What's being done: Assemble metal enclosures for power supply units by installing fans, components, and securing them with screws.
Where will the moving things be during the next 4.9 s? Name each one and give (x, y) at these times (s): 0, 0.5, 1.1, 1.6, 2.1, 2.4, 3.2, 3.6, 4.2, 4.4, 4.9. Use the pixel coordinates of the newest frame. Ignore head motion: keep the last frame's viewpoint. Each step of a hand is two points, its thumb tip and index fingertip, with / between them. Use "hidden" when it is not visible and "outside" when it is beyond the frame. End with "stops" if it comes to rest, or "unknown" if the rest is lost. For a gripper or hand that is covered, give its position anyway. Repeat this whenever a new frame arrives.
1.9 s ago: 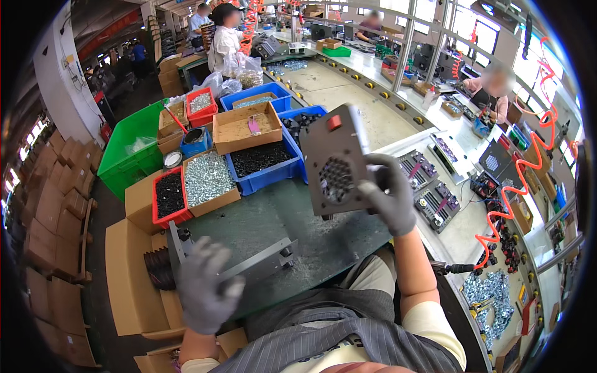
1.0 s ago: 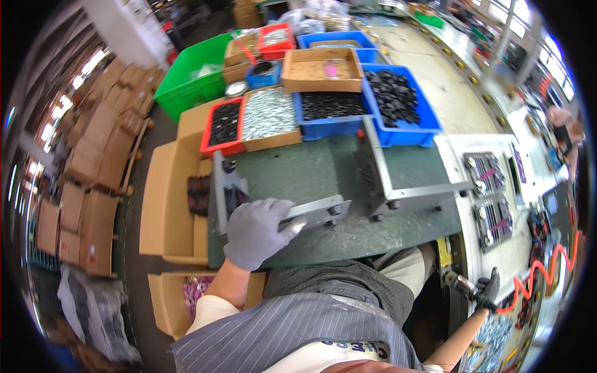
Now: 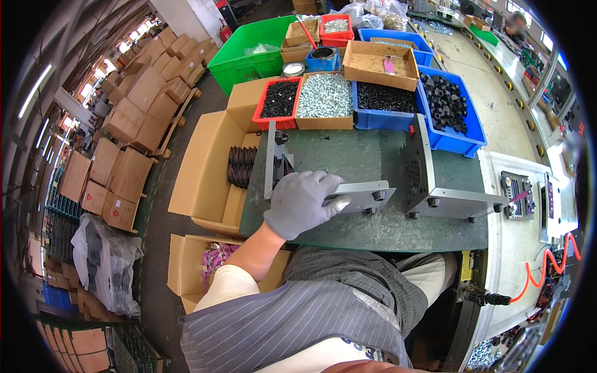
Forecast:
grey L-shaped metal chassis with fan: (432, 191) (432, 191) (432, 191) (432, 191) (432, 191) (432, 191) (440, 199) (441, 195) (448, 200) (432, 202) (432, 202)
grey L-shaped metal chassis with fan: (326, 194) (318, 196) (301, 190) (327, 186) (328, 189) (321, 187) stops
black front panel with knobs and circuit board: (509, 221) (479, 163) (373, 158) (385, 150) stops
black front panel with knobs and circuit board: (518, 195) (518, 195) (518, 195) (518, 195) (518, 195) (518, 195) (508, 186) (492, 182) (477, 164) (478, 171) (478, 171)
left hand: (350, 203)/(339, 182) (323, 206)/(317, 186) (304, 199)/(296, 181) (327, 196)/(321, 178) (321, 176)/(319, 144) (428, 175)/(440, 153) (435, 207)/(433, 190) (435, 203)/(434, 186) (437, 210)/(440, 190) (414, 122)/(422, 105) (280, 108)/(276, 100)
right hand: outside (521, 225)/(524, 194) (387, 160)/(389, 125) (383, 159)/(389, 130) (410, 284)/(410, 269) (516, 291)/(512, 285) (524, 199)/(528, 189) (500, 181)/(492, 180) (489, 172)/(481, 164) (504, 219)/(495, 215) (473, 309)/(480, 293)

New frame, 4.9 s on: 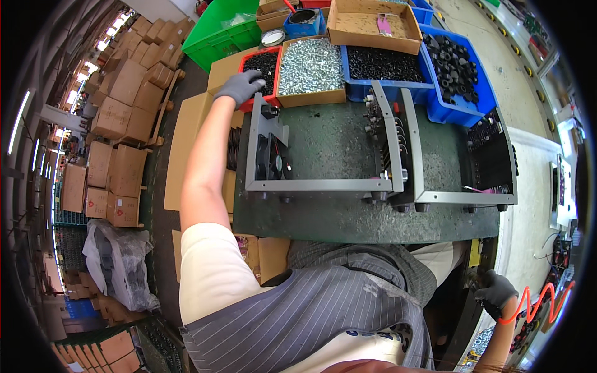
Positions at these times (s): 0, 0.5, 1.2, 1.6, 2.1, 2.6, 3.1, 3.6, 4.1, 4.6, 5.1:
grey L-shaped metal chassis with fan: (438, 199) (438, 199) (438, 199) (438, 199) (438, 199) (438, 199) (438, 199) (460, 192) (436, 178) stops
black front panel with knobs and circuit board: (491, 154) (491, 154) (491, 154) (491, 154) (491, 154) (491, 154) (491, 154) (498, 149) (500, 168) stops
pneumatic screwdriver with orange coiled hose: (485, 291) (481, 290) (485, 317) (445, 290) (464, 293) (464, 299) (509, 293) (513, 288) (505, 295) (472, 298) (467, 296)
left hand: (264, 83)/(259, 73) (256, 78)/(262, 75) (234, 59)/(242, 56) (337, 84)/(364, 90) (430, 199)/(439, 207) (463, 216)/(463, 219) (511, 235)/(497, 220) (504, 187)/(485, 177) (499, 229)/(499, 218) (455, 213)/(459, 219) (465, 214)/(463, 226)
right hand: (478, 298)/(487, 280) (475, 290)/(472, 279) (475, 321)/(475, 302) (430, 302)/(451, 268) (442, 315)/(441, 275) (440, 319)/(441, 282) (487, 299)/(483, 273) (492, 294)/(485, 270) (481, 299)/(482, 270) (447, 316)/(452, 279) (445, 316)/(444, 275)

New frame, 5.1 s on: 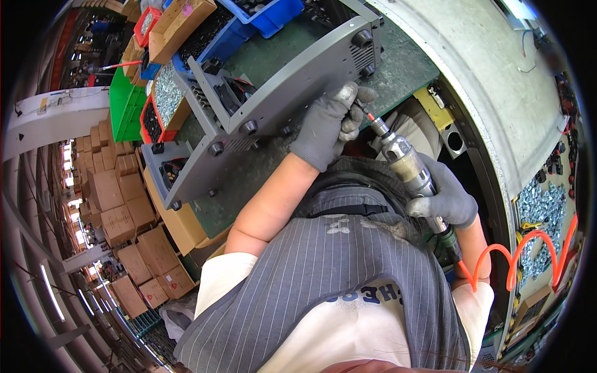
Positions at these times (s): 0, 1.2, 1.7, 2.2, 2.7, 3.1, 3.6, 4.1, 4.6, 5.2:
grey L-shaped metal chassis with fan: (289, 82) (316, 76) (306, 95) (309, 95) (307, 97) (304, 90) (289, 80) (289, 80) (289, 80) (323, 64)
black front panel with knobs and circuit board: (347, 11) (342, 3) (338, 3) outside outside outside outside outside outside outside
pneumatic screwdriver with orange coiled hose: (413, 175) (415, 69) (431, 135) (432, 129) (427, 132) (433, 127) (423, 154) (419, 164) (413, 171) (424, 138)
left hand: (351, 84)/(372, 96) (333, 69)/(309, 54) (352, 60)/(331, 51) (354, 56)/(336, 49) (357, 59)/(341, 49) (353, 59)/(338, 48) (335, 113)/(352, 109) (347, 82)/(368, 88) (354, 85)/(372, 95) (334, 68)/(314, 23)
right hand: (414, 213)/(398, 162) (413, 58)/(399, 37) (431, 159)/(417, 116) (431, 153)/(420, 114) (416, 153)/(423, 111) (423, 143)/(420, 107) (412, 176)/(411, 144) (417, 205)/(413, 154) (409, 208)/(400, 157) (418, 157)/(412, 123)

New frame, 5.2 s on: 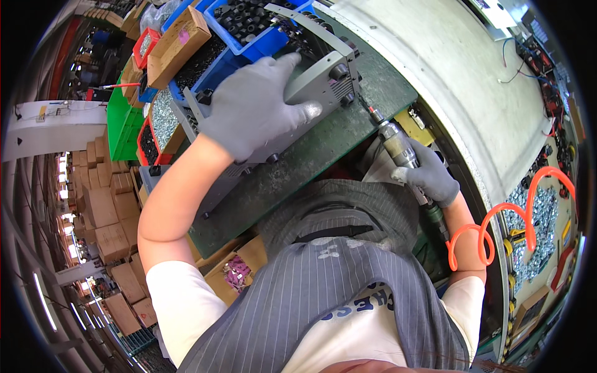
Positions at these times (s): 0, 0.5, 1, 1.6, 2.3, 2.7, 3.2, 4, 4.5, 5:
grey L-shaped metal chassis with fan: (303, 98) (301, 102) (303, 103) (321, 90) stops
black front panel with knobs and circuit board: (185, 121) (185, 121) (185, 121) (185, 121) (185, 121) (185, 121) (185, 121) (185, 121) (226, 146) (247, 120)
black front panel with knobs and circuit board: (312, 33) (308, 31) (312, 30) (359, 18) stops
pneumatic screwdriver with orange coiled hose: (404, 159) (400, 148) (398, 173) (396, 174) (324, 223) (317, 231) (319, 234) (308, 215) (300, 211) (324, 203)
left hand: (313, 100)/(296, 58) (305, 114)/(302, 104) (300, 112)/(277, 102) (306, 153)/(325, 148) (258, 160)/(272, 172) (255, 170)/(265, 186) (253, 176)/(270, 175) (233, 210)/(249, 206) (216, 176)/(204, 161) (244, 169)/(242, 149)
right hand: (397, 178)/(393, 145) (395, 167)/(396, 136) (390, 195)/(393, 164) (387, 191)/(388, 160) (323, 256)/(320, 213) (317, 264)/(313, 223) (318, 268)/(313, 220) (300, 241)/(303, 199) (292, 232)/(295, 198) (318, 227)/(320, 189)

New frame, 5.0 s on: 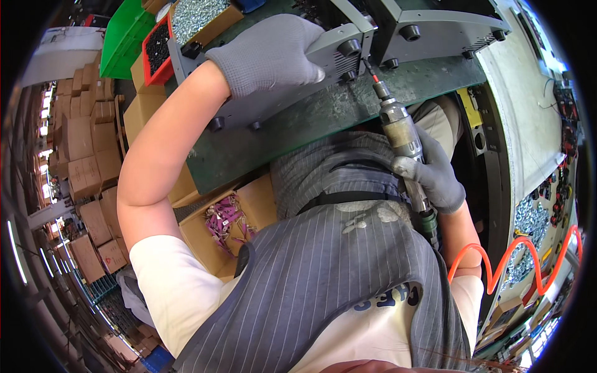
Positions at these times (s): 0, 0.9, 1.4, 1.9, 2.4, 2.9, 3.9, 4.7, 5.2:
grey L-shaped metal chassis with fan: (275, 84) (266, 83) (266, 83) (266, 83) (275, 84) (275, 81) (270, 82) (270, 82) (268, 93)
black front panel with knobs and circuit board: (353, 19) (337, 4) (337, 4) (337, 4) outside outside (341, 5) (341, 5) (320, 4)
pneumatic screwdriver with orange coiled hose: (404, 142) (411, 162) (401, 169) (394, 170) (397, 139) (399, 138) (406, 168) (391, 164) (385, 149)
left hand: (321, 72)/(317, 52) (333, 96)/(350, 92) (328, 82)/(348, 86) (344, 87)/(362, 94) (328, 22)/(309, 29) (336, 27)/(309, 40) (334, 81)/(358, 84) (352, 116)/(366, 119) (322, 58)/(307, 43)
right hand: (399, 166)/(393, 127) (409, 193)/(401, 142) (405, 203)/(391, 155) (412, 210)/(389, 161) (421, 175)/(399, 125) (419, 164)/(399, 126) (406, 206)/(394, 152) (410, 188)/(388, 150) (394, 160)/(383, 129)

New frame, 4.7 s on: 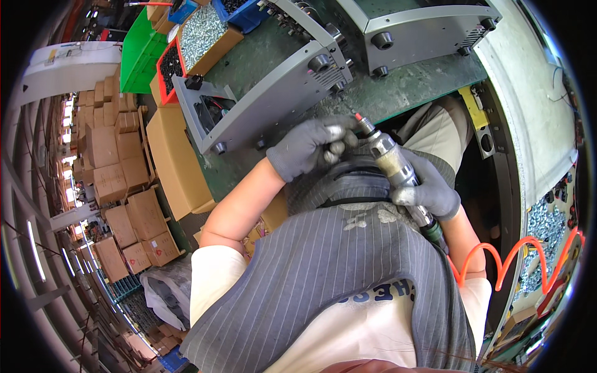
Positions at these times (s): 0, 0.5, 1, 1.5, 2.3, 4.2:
grey L-shaped metal chassis with fan: (261, 104) (264, 113) (266, 110) (279, 118) (267, 113) hidden
black front panel with knobs and circuit board: (308, 25) (301, 24) (300, 21) (311, 25) (295, 29) (494, 23)
pneumatic screwdriver with orange coiled hose: (397, 171) (390, 152) (390, 146) (400, 155) (492, 181) (516, 156)
white conveyor pallet board: (530, 93) (530, 93) (530, 93) (530, 93) (530, 93) (520, 80)
left hand: (343, 128)/(360, 129) (300, 80)/(292, 64) (298, 96)/(293, 85) (175, 34)/(188, 41) (182, 84)/(194, 71) unknown
right hand: (399, 197)/(383, 159) (387, 169)/(380, 138) (381, 163)/(382, 134) (400, 177)/(397, 142) (490, 192)/(487, 183) (556, 167)/(545, 169)

